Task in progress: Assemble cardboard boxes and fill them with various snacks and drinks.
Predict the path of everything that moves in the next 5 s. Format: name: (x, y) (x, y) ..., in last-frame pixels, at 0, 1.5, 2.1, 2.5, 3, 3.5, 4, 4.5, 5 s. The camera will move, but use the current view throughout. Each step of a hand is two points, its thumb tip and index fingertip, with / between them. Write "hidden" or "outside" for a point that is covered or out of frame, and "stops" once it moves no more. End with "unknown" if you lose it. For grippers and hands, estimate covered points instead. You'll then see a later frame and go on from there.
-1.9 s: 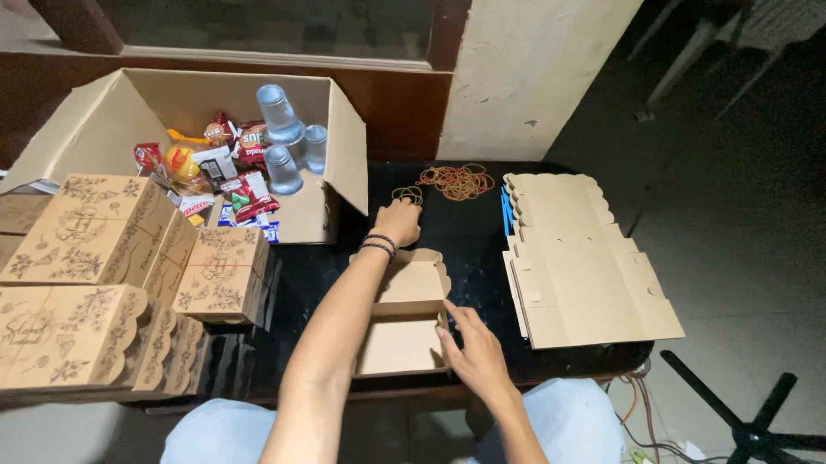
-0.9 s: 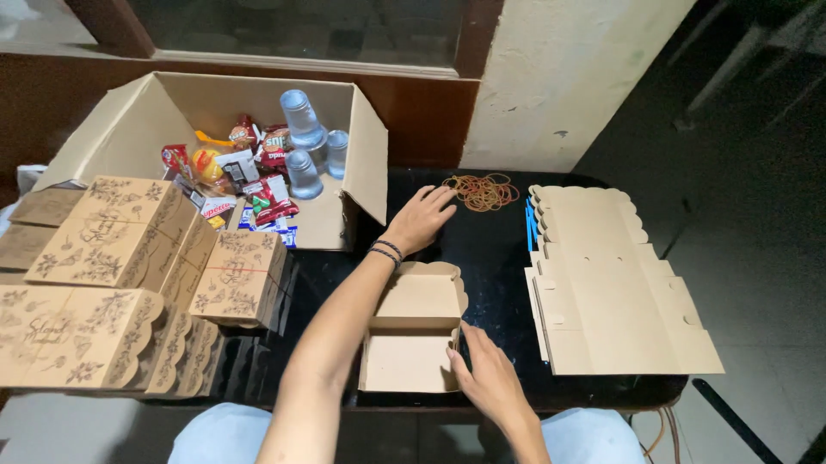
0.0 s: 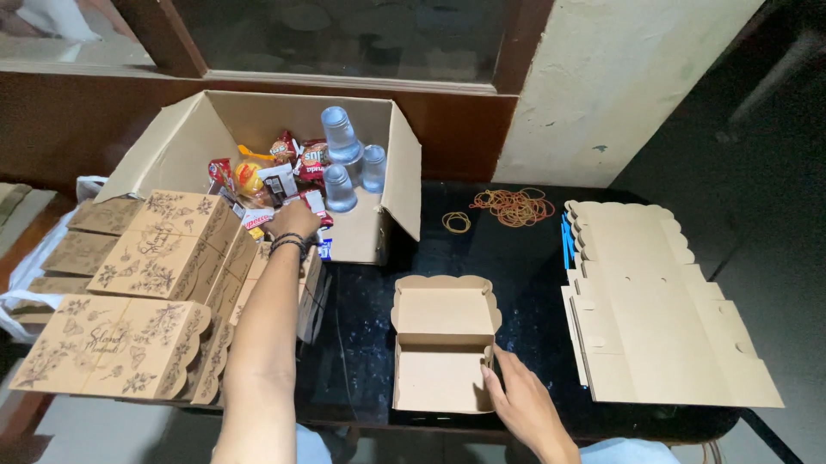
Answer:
small brown cardboard snack box with scalloped lid: (444, 349) (444, 349) (444, 349) (444, 349) (444, 349) (464, 336) stops
yellow bun in clear wrapper: (253, 175) (276, 137) (452, 349) (502, 351) (509, 335) (471, 349) (456, 357) stops
left hand: (320, 217)/(307, 214) (311, 183)/(268, 144) (440, 380)/(431, 355) (481, 444)/(490, 418) (424, 332)/(403, 319) (431, 336)/(416, 329) (429, 333)/(422, 346) (426, 331)/(422, 347) (427, 333)/(425, 340)
right hand: (487, 367)/(490, 343) (481, 356)/(489, 336) (506, 353)/(476, 346) (518, 356)/(503, 326) (522, 337)/(516, 340) (481, 355)/(486, 352) (470, 361)/(484, 337) (458, 367)/(476, 354) (453, 380)/(457, 356)

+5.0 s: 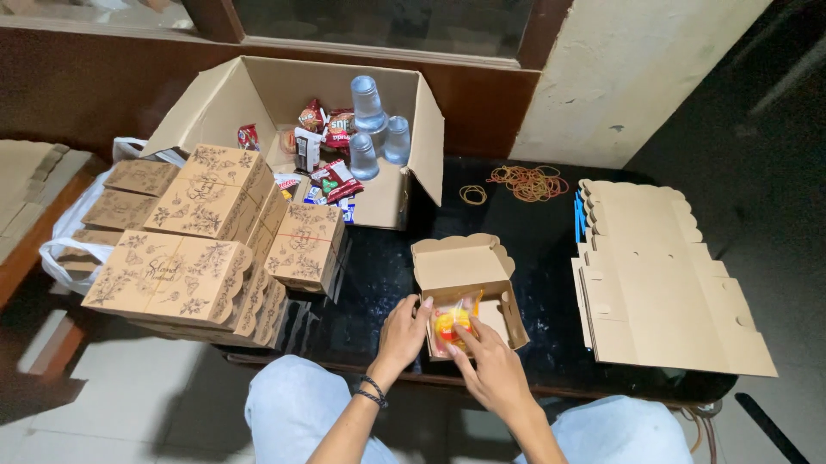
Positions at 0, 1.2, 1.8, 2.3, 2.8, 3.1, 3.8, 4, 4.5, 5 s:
small brown cardboard snack box with scalloped lid: (466, 299) (470, 300) (472, 318) stops
yellow bun in clear wrapper: (453, 324) (454, 341) (481, 336) stops
red snack packet with green circles and white label: (337, 180) (337, 180) (337, 180) (337, 180) (337, 180) (337, 180) (337, 180) (337, 173) (330, 166) (364, 246)
left hand: (428, 302)/(426, 310) (409, 295)/(391, 275) (377, 253)/(366, 231) (430, 320)/(424, 285) (421, 272)/(429, 285) (415, 250)/(411, 255) (349, 210)/(338, 197) (347, 211)/(340, 194) (350, 205)/(325, 179) (380, 295)/(359, 267)
right hand: (452, 348)/(457, 327) (449, 346)/(463, 310) (479, 324)/(481, 301) (495, 305)/(501, 288) (504, 316)/(516, 281) (495, 321)/(508, 282) (489, 321)/(507, 283) (488, 322)/(506, 285) (488, 323)/(505, 285) (495, 322)/(510, 285)

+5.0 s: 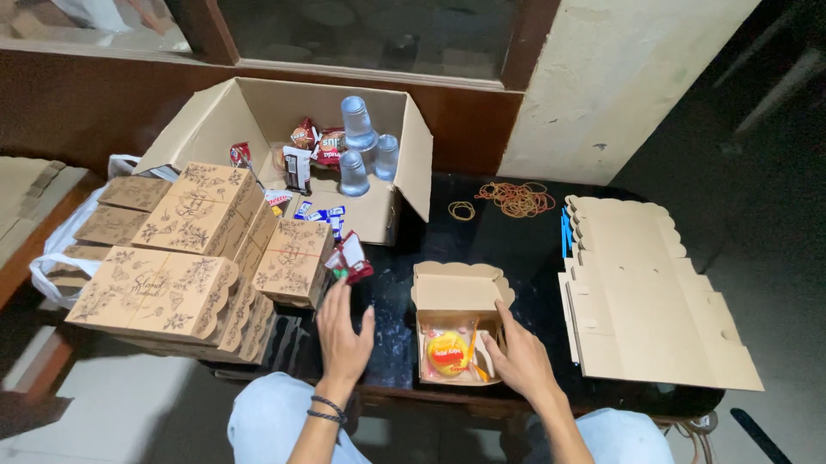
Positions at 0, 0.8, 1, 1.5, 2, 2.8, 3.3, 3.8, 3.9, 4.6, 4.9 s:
red snack packet with green circles and white label: (348, 260) (505, 329) (514, 325) (492, 330) (456, 348) (450, 346) (453, 345) (455, 347) (454, 348) (459, 353) (459, 353)
left hand: (369, 309)/(348, 281) (490, 397)/(489, 350) (467, 371)/(467, 338) (424, 327)/(420, 317) (423, 325)/(425, 320) (427, 330)/(424, 324) (445, 339)/(422, 305) (472, 367)/(468, 344) (470, 366)/(468, 344) (408, 313)/(396, 287) (376, 208)/(361, 183)
right hand: (483, 336)/(499, 299) (504, 335)/(499, 316) (513, 325)/(511, 315) (496, 336)/(501, 322) (460, 352)/(487, 317) (461, 341)/(476, 325) (466, 336)/(482, 323) (530, 330)/(529, 321) (528, 328)/(526, 321) (525, 328)/(529, 314) (522, 329)/(529, 313)

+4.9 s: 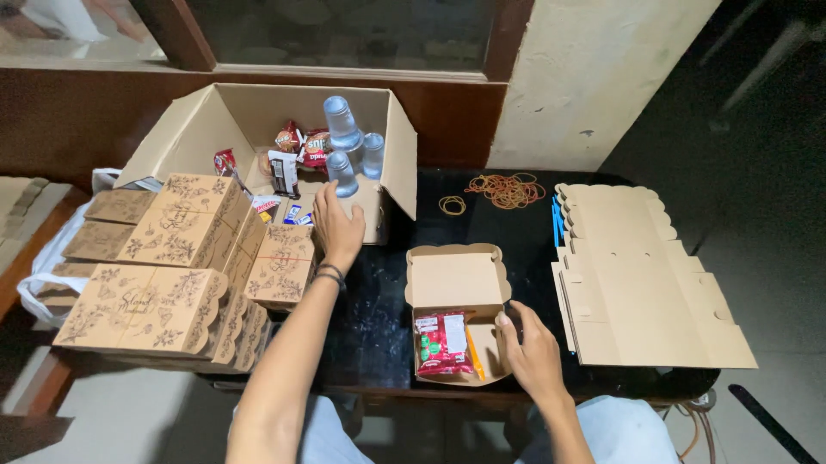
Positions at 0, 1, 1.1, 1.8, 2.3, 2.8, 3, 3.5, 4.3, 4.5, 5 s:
clear sealed plastic water cup: (341, 173) (348, 180) (348, 182) (355, 261) (505, 347) (512, 348) (497, 353) (487, 349) stops
left hand: (353, 207)/(337, 182) (357, 176)/(338, 164) (356, 177)/(336, 166) (367, 274)/(343, 271) (479, 405)/(472, 367) (469, 386)/(465, 358) (465, 378)/(464, 360) stops
right hand: (504, 319)/(511, 303) (487, 332)/(498, 306) (488, 330)/(498, 306) (483, 339)/(490, 313) (502, 328)/(502, 312) (497, 340)/(525, 308) (481, 350)/(507, 322) (473, 346)/(501, 320) (473, 346)/(501, 326) (474, 345)/(499, 333) (474, 340)/(499, 339)

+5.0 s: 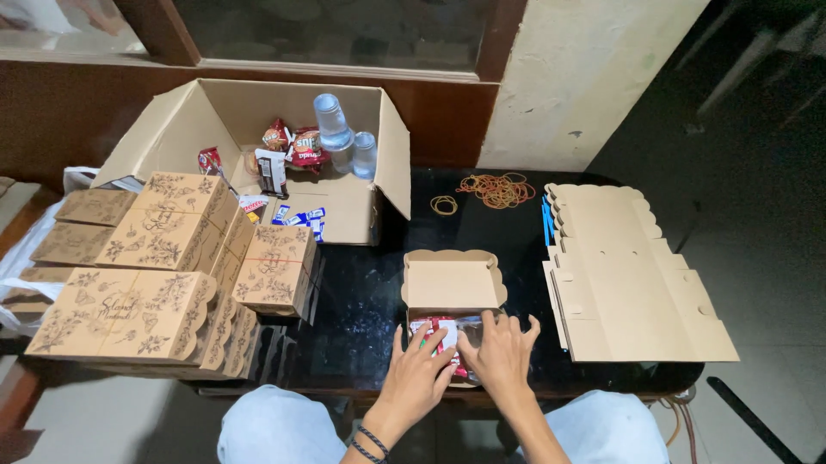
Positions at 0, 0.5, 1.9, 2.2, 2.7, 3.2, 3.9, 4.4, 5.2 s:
left hand: (455, 366)/(455, 350) (453, 364)/(453, 353) (432, 345)/(423, 323) (436, 344)/(423, 313) (422, 337)/(389, 314) (425, 349)/(411, 344) (430, 354)/(410, 347) (426, 353)/(406, 340) (429, 350)/(406, 338)
right hand: (462, 329)/(486, 327) (462, 328)/(493, 326) (472, 328)/(493, 306) (470, 324)/(489, 303) (544, 241)/(545, 250) (556, 237)/(551, 232) (552, 244)/(547, 246) (550, 241)/(544, 247) (553, 231)/(557, 237)

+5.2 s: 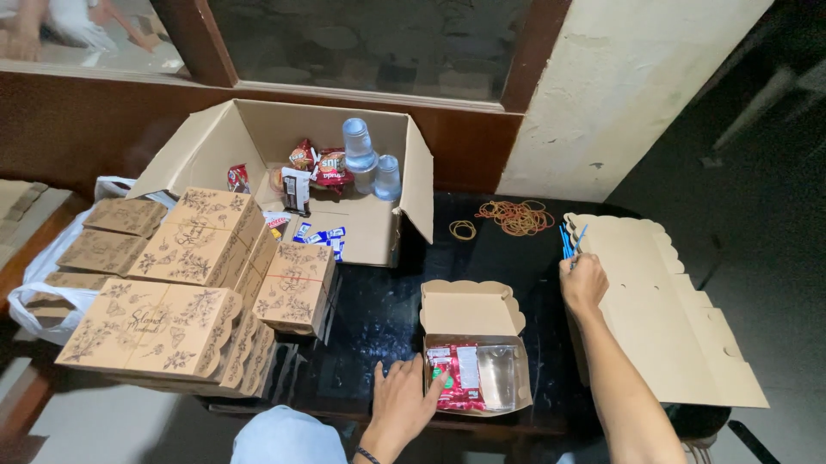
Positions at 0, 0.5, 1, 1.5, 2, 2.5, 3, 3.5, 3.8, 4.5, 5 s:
thin blue straw: (578, 244) (584, 315) (480, 348) (469, 361) (469, 362) (478, 364) (487, 373) stops
left hand: (446, 373)/(423, 360) (446, 370)/(422, 348) (450, 371)/(416, 337) (460, 380)/(422, 336) (459, 381)/(422, 335) (458, 373)/(423, 334) (441, 351)/(413, 319) (479, 362)/(464, 333) (477, 366)/(470, 337) (430, 344)/(422, 321) (423, 337)/(438, 322)
right hand: (571, 259)/(575, 266) (563, 335)/(562, 335) (497, 374)/(490, 363) (491, 386)/(485, 368) (485, 389)/(485, 374) (498, 371)/(497, 365) (524, 339)/(524, 327) (520, 340)/(517, 328) (518, 339)/(514, 328) (521, 341)/(514, 329) (533, 338)/(515, 333)

